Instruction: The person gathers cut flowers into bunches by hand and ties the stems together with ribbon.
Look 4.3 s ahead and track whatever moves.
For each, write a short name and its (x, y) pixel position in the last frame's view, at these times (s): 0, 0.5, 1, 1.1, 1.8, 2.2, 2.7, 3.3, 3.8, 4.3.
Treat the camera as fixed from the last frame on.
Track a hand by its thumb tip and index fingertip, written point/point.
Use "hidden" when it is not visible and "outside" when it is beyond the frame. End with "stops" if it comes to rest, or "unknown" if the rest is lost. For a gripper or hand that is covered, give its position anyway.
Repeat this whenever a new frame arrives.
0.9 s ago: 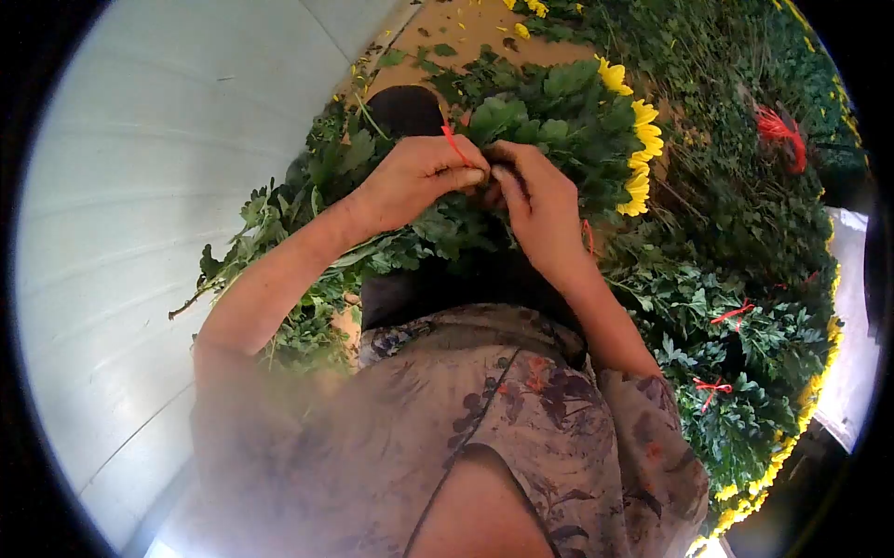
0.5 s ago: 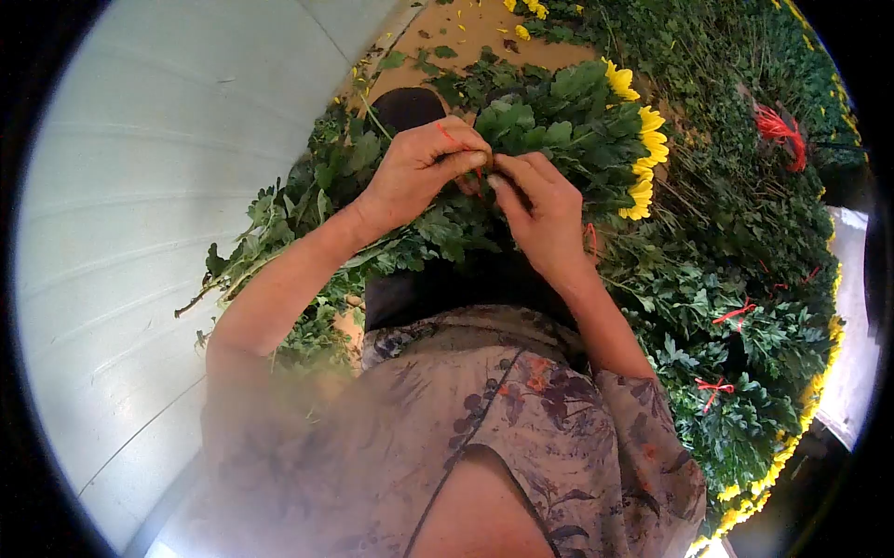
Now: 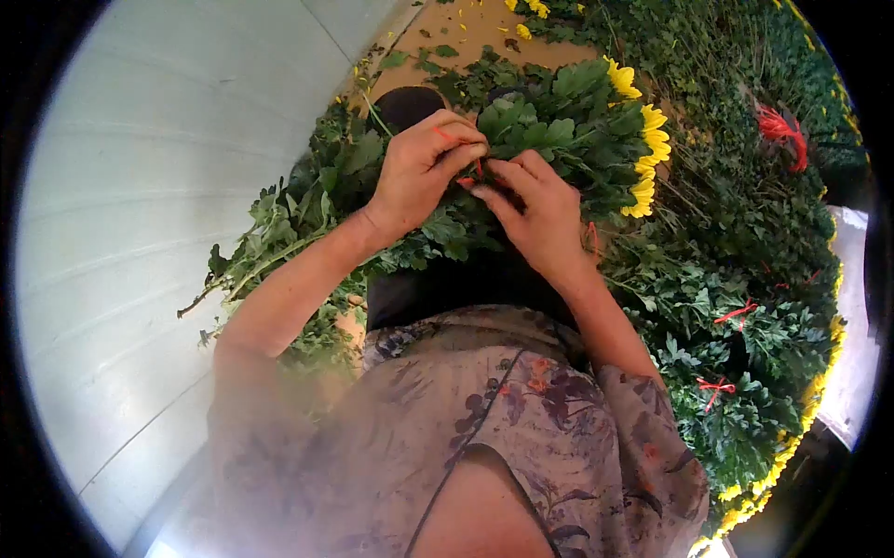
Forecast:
bunch of yellow chrysanthemums: (472, 181) (477, 175) (482, 175) (483, 174) (470, 183) (422, 190) (521, 150) (455, 210) (476, 203) (433, 191)
red ribbon: (472, 172) (478, 148) (478, 170) (481, 172) (478, 184) hidden hidden hidden hidden hidden
left hand: (477, 153)/(481, 144) (460, 185)/(472, 169) (464, 181)/(476, 161) (464, 182)/(478, 165) (451, 203)/(454, 186) (480, 229)/(461, 176) (287, 316)/(228, 276) (266, 348)/(263, 321) (304, 348)/(295, 341) (223, 324)/(248, 326)
right hand: (492, 187)/(496, 174) (495, 176)/(502, 170) (495, 190)/(502, 176) (498, 191)/(504, 174) (536, 172)/(546, 165) (498, 196)/(463, 142) (615, 168)/(596, 112) (618, 176)/(606, 112) (625, 179)/(616, 115) (603, 180)/(598, 119)

